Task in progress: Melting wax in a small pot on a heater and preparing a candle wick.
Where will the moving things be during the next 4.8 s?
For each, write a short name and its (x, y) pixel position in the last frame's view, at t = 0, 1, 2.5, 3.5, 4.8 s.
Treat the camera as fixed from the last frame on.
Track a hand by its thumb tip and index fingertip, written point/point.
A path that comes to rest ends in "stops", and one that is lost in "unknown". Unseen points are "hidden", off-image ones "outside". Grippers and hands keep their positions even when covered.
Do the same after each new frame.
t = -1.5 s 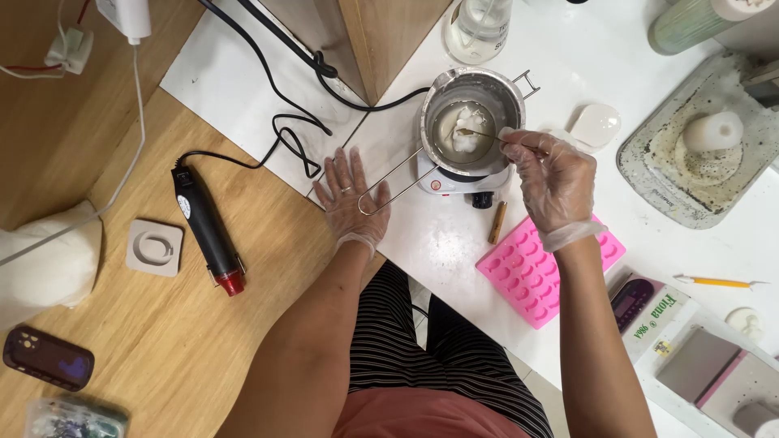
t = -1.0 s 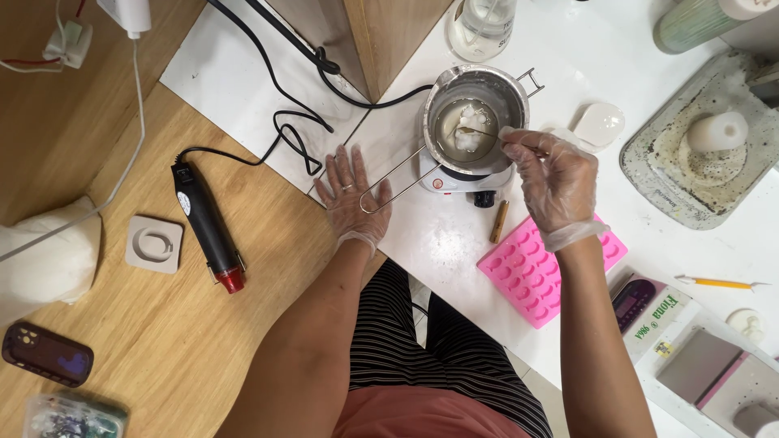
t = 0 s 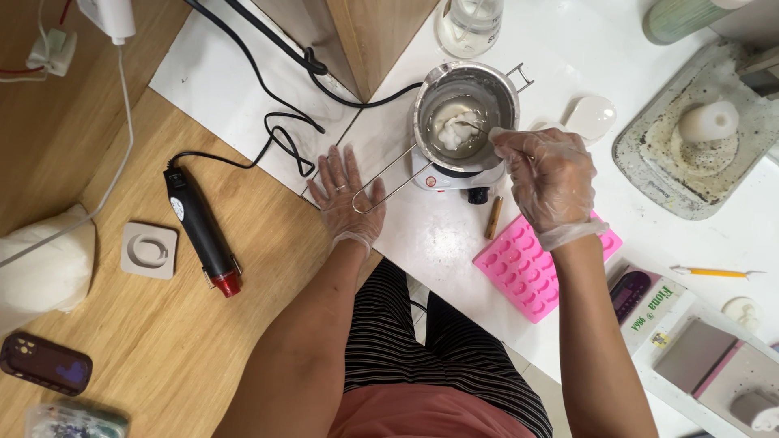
long gold stirring spoon: (487, 131) (489, 137) (498, 126) (485, 130) (517, 116)
right hand: (503, 148)/(498, 139) (507, 158)/(498, 149) (515, 122)/(505, 122) (496, 135)/(489, 131) (531, 116)/(524, 114)

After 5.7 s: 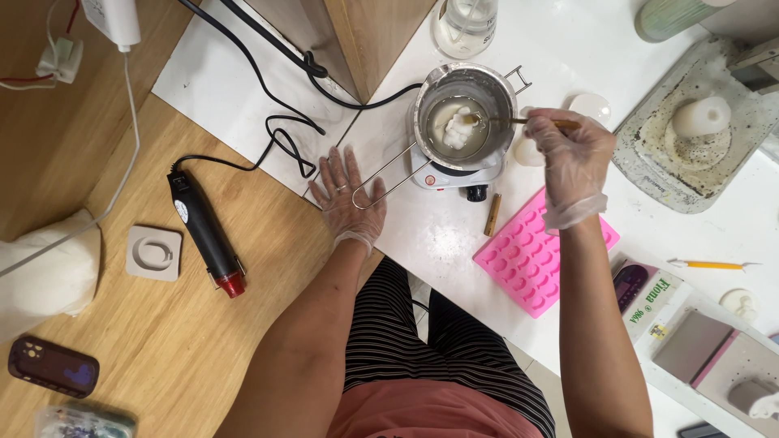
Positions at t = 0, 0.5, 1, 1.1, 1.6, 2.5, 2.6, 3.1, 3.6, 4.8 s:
long gold stirring spoon: (519, 120) (504, 102) (519, 119) (520, 122) (501, 104) (517, 111) (510, 104) (514, 104) (529, 112) (484, 119)
right hand: (538, 118)/(534, 112) (523, 98)/(522, 93) (551, 120)/(548, 115) (553, 119)/(548, 117) (525, 97)/(522, 92) (542, 111)/(539, 104) (535, 102)/(532, 96) (542, 104)/(537, 99) (546, 116)/(544, 111) (505, 114)/(501, 111)

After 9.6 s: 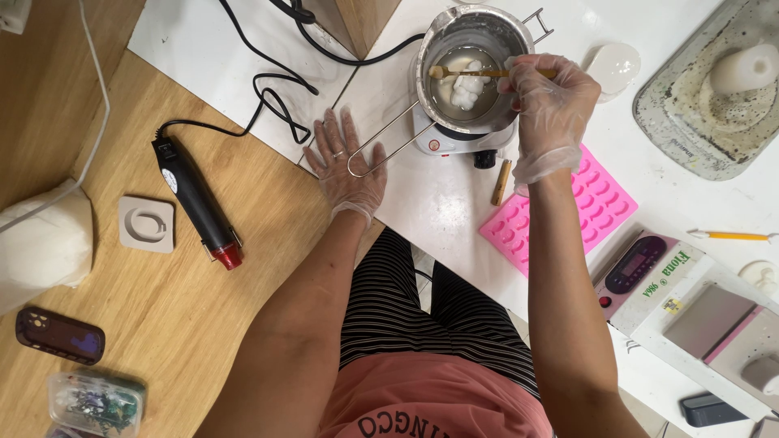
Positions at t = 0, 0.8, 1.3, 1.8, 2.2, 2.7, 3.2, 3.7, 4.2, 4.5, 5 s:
long gold stirring spoon: (492, 73) (492, 75) (489, 74) (501, 75) (611, 116) outside outside outside outside outside outside
left hand: (379, 146)/(342, 111) (380, 148)/(343, 112) (379, 148)/(343, 112) (379, 145)/(343, 110) (366, 140)/(338, 112) (564, 378)/(585, 327) outside outside outside outside outside
right hand: (521, 67)/(517, 63) (521, 68)/(514, 66) (518, 68)/(511, 65) (531, 70)/(525, 65) (683, 139)/(676, 121) outside unknown

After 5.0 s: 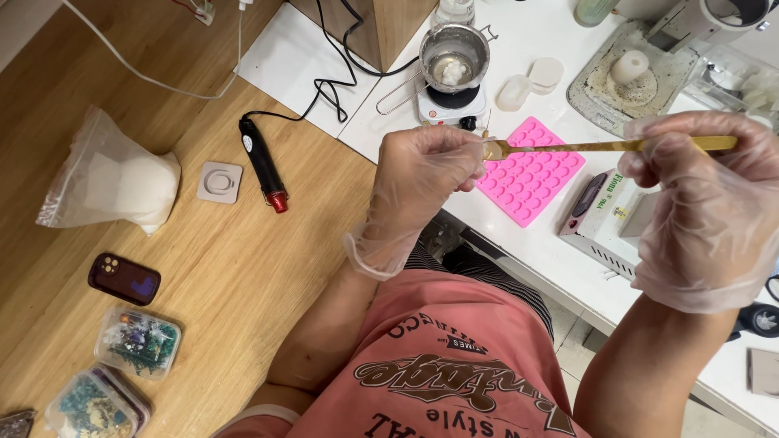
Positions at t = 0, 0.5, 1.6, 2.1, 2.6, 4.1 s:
long gold stirring spoon: (607, 146) (603, 153) (639, 139) (576, 102) (550, 45) (546, 23)
left hand: (481, 151)/(486, 150) (478, 152)/(482, 157) (462, 138)/(483, 145) (452, 76)/(465, 89) (452, 45)/(466, 51) outside
right hand: (668, 142)/(670, 154) (658, 146)/(647, 155) (712, 157)/(710, 161) (633, 94)/(636, 103) (598, 24)/(596, 21) (595, 19)/(586, 19)

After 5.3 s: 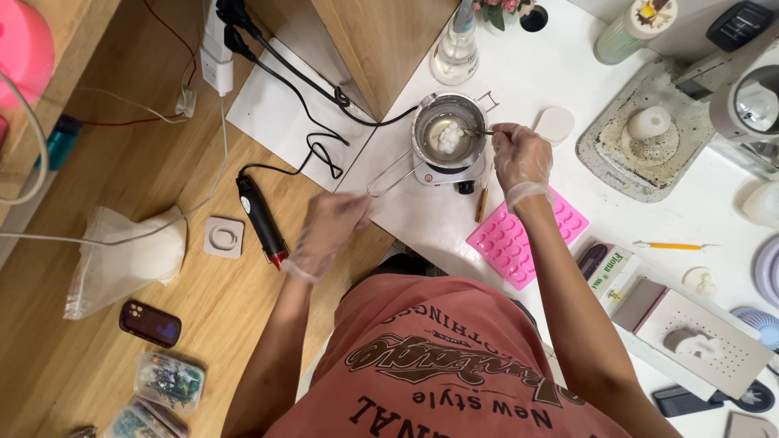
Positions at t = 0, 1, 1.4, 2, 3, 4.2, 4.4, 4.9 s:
long gold stirring spoon: (489, 133) (480, 137) (472, 125) (451, 128) (455, 134) (461, 144) stops
left hand: (371, 197)/(376, 205) (399, 182)/(383, 152) (397, 177)/(393, 151) (397, 179)/(393, 152) (399, 179)/(394, 155) (399, 181)/(389, 159) stops
right hand: (499, 137)/(494, 134) (501, 133)/(493, 134) (486, 129)/(477, 125) (463, 136)/(455, 132) (468, 137)/(463, 136) (467, 145)/(463, 140) stops

